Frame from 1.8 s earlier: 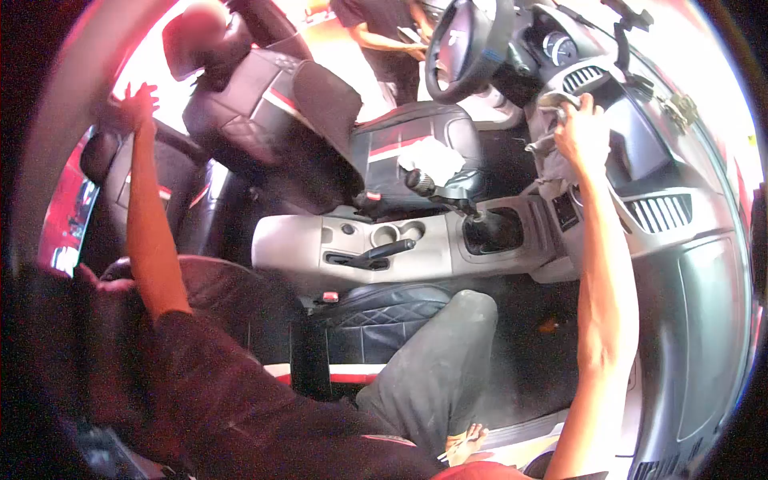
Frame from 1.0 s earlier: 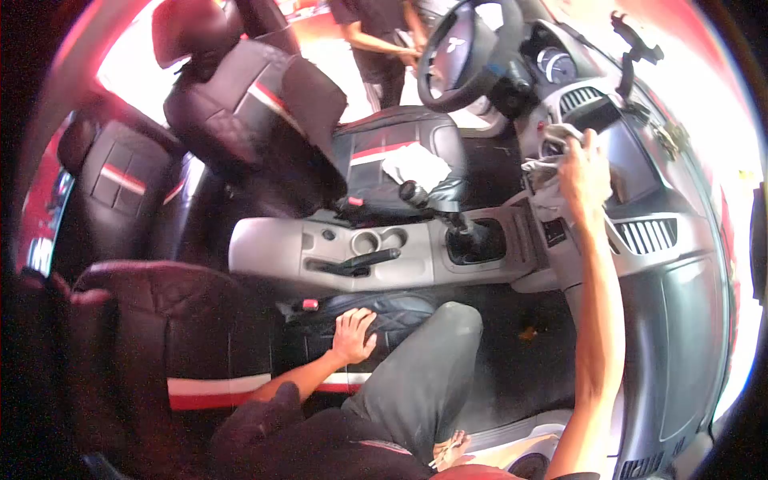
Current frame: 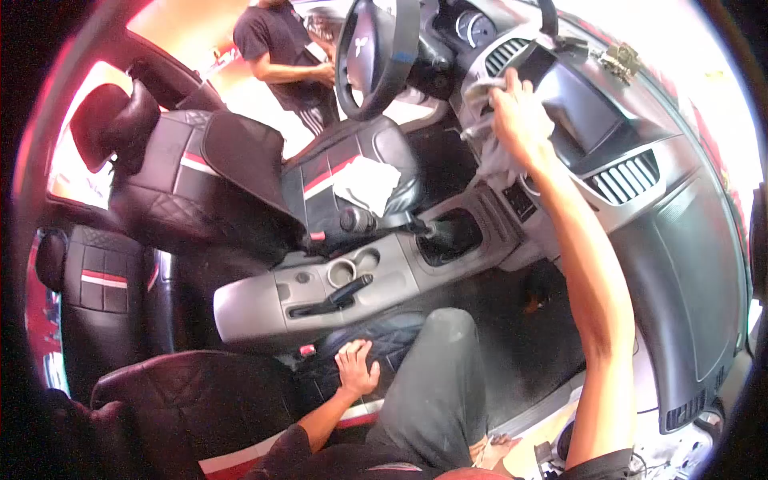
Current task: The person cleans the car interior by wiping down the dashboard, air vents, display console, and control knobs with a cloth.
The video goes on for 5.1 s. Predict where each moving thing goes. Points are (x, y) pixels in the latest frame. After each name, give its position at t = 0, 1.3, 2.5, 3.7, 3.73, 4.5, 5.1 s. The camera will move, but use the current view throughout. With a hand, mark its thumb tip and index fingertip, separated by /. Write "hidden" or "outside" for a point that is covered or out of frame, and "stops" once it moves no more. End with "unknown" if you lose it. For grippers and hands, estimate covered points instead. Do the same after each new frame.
light gray cleaning cloth: (490, 138) (489, 130) (553, 218) (551, 378) (554, 383) (567, 405) (547, 400)
left hand: (377, 364)/(368, 342) (375, 366)/(367, 344) (376, 363)/(367, 343) (544, 382)/(547, 364) (548, 382)/(549, 370) (561, 409)/(566, 394) (576, 369)/(569, 366)
right hand: (500, 102)/(499, 97) (493, 94)/(492, 88) (549, 183)/(576, 163) (561, 373)/(563, 358) (568, 380)/(573, 366) (584, 417)/(591, 405) (558, 419)/(563, 398)

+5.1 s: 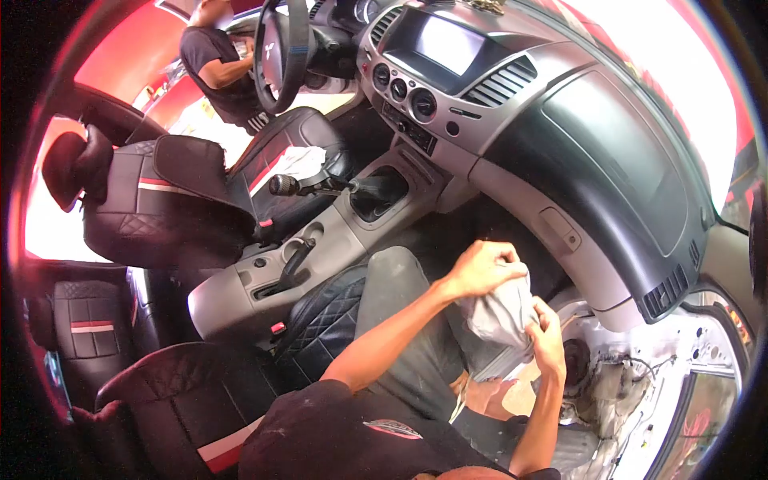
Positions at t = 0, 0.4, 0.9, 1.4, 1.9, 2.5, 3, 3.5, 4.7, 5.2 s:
light gray cleaning cloth: (502, 310) (508, 306) (502, 290) (517, 254) (371, 165) (384, 48) (376, 94) (373, 102) (479, 194) (454, 189)
left hand: (518, 271)/(512, 270) (498, 283)/(514, 294) (478, 261)/(470, 263) (464, 220)/(459, 213) (376, 161)/(385, 133) (385, 21)/(382, 12) (365, 78)/(359, 68) (367, 79)/(363, 68) (480, 170)/(484, 161) (482, 167)/(450, 148)
right hand: (522, 328)/(519, 305) (515, 313)/(537, 271) (552, 296)/(561, 281) (571, 258)/(577, 262) (563, 242)/(570, 230) (660, 226)/(667, 220) stops

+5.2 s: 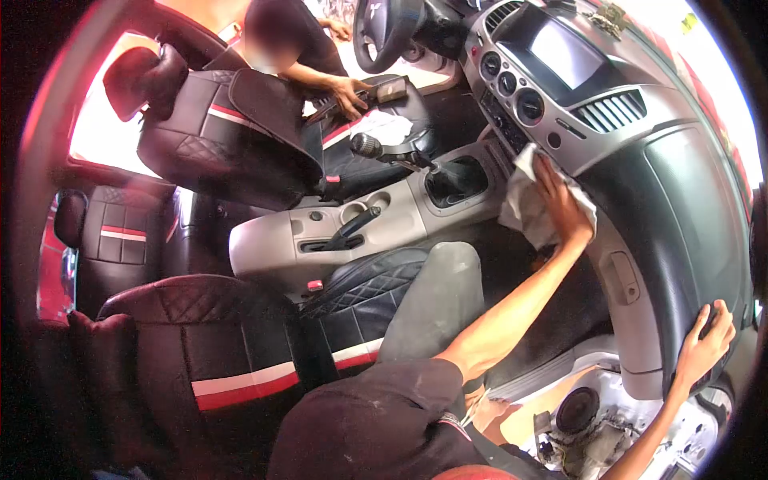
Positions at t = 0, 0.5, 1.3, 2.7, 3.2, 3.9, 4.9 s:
light gray cleaning cloth: (538, 202) (576, 235) (597, 253) (642, 74) (669, 103) (677, 177) (639, 90)
left hand: (570, 189)/(546, 160) (609, 243)/(590, 209) (632, 273)/(615, 237) (663, 79)/(643, 65) (714, 152)/(700, 127) (716, 231)/(721, 181) (380, 312)/(377, 282)
right hand: (711, 310)/(720, 303) (711, 309)/(720, 303) (710, 310)/(719, 305) (707, 316)/(716, 312) (708, 313)/(717, 313) (735, 202)/(732, 190) (633, 58)/(634, 61)

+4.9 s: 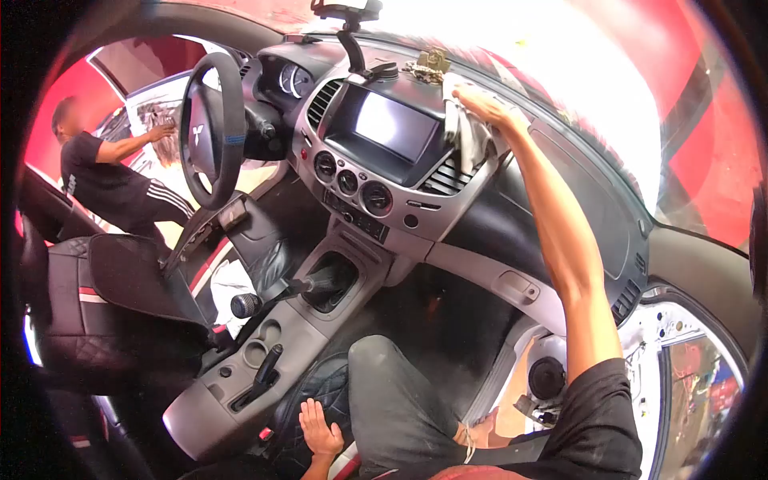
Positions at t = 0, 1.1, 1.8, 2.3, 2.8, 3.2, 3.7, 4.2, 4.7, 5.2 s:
light gray cleaning cloth: (470, 122) (471, 96) (481, 118) (475, 105) (557, 165) (608, 264) (548, 238) (556, 240) (584, 293) (572, 331)
right hand: (460, 96)/(459, 95) (459, 83)/(455, 63) (464, 93)/(460, 78) (432, 86)/(434, 78) (569, 157)/(579, 146) (624, 256)/(647, 247) (537, 225)/(565, 199) (555, 213)/(577, 192) (578, 272)/(604, 259) (582, 328)/(587, 320)

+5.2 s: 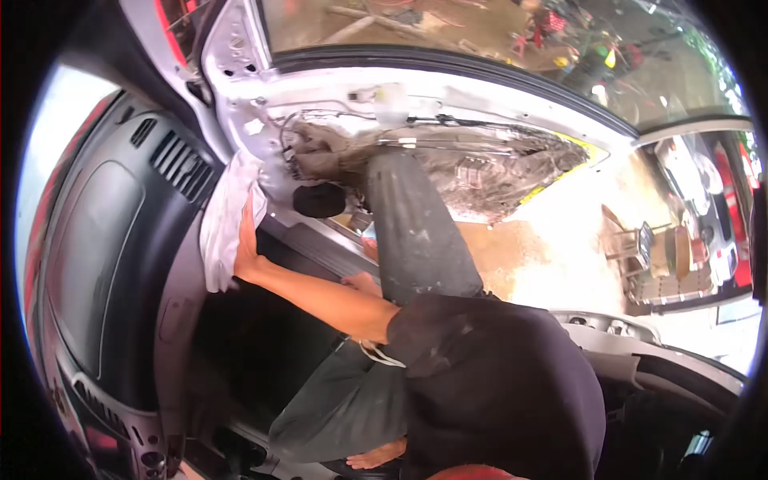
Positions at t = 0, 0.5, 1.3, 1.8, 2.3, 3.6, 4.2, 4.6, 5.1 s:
light gray cleaning cloth: (232, 218) (249, 191) (211, 184) (127, 346) (133, 429) (154, 469) (165, 440) (181, 401) (183, 387)
left hand: (360, 426)/(328, 430) (364, 438)/(340, 454) (374, 449)/(349, 463) (379, 446)/(356, 458) stops
right hand: (224, 211)/(225, 188) (219, 182)/(233, 158) (190, 213)/(187, 181) (125, 353)/(108, 348) (150, 444)/(134, 455) (168, 475)/outside (182, 446)/(178, 447) (192, 385)/(186, 398) (199, 371)/(193, 380)

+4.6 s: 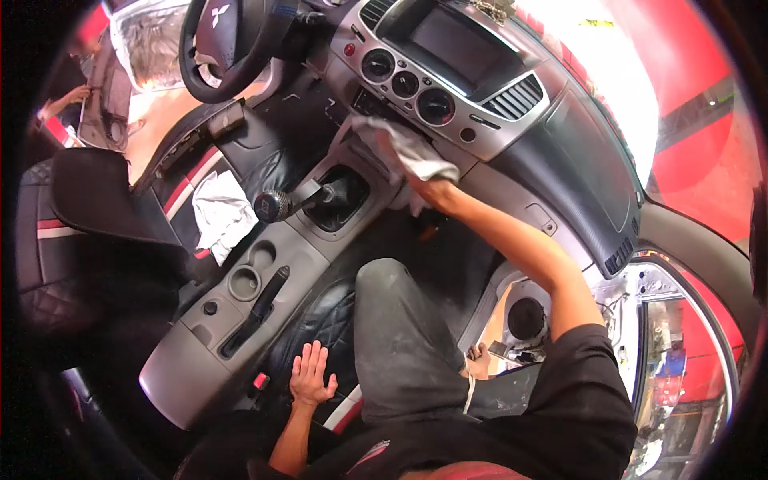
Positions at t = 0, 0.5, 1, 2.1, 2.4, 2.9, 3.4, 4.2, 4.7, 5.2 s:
light gray cleaning cloth: (402, 154) (409, 160) (431, 181) (339, 105) (321, 86) (400, 165) (502, 171) (353, 38) (358, 26) (358, 31)
right hand: (419, 177)/(405, 162) (425, 189)/(413, 176) (432, 196)/(421, 184) (323, 109)/(316, 105) (310, 85)/(302, 77) (370, 173)/(365, 163) (504, 173)/(488, 144) (355, 15)/outside (366, 6)/(374, 8) outside

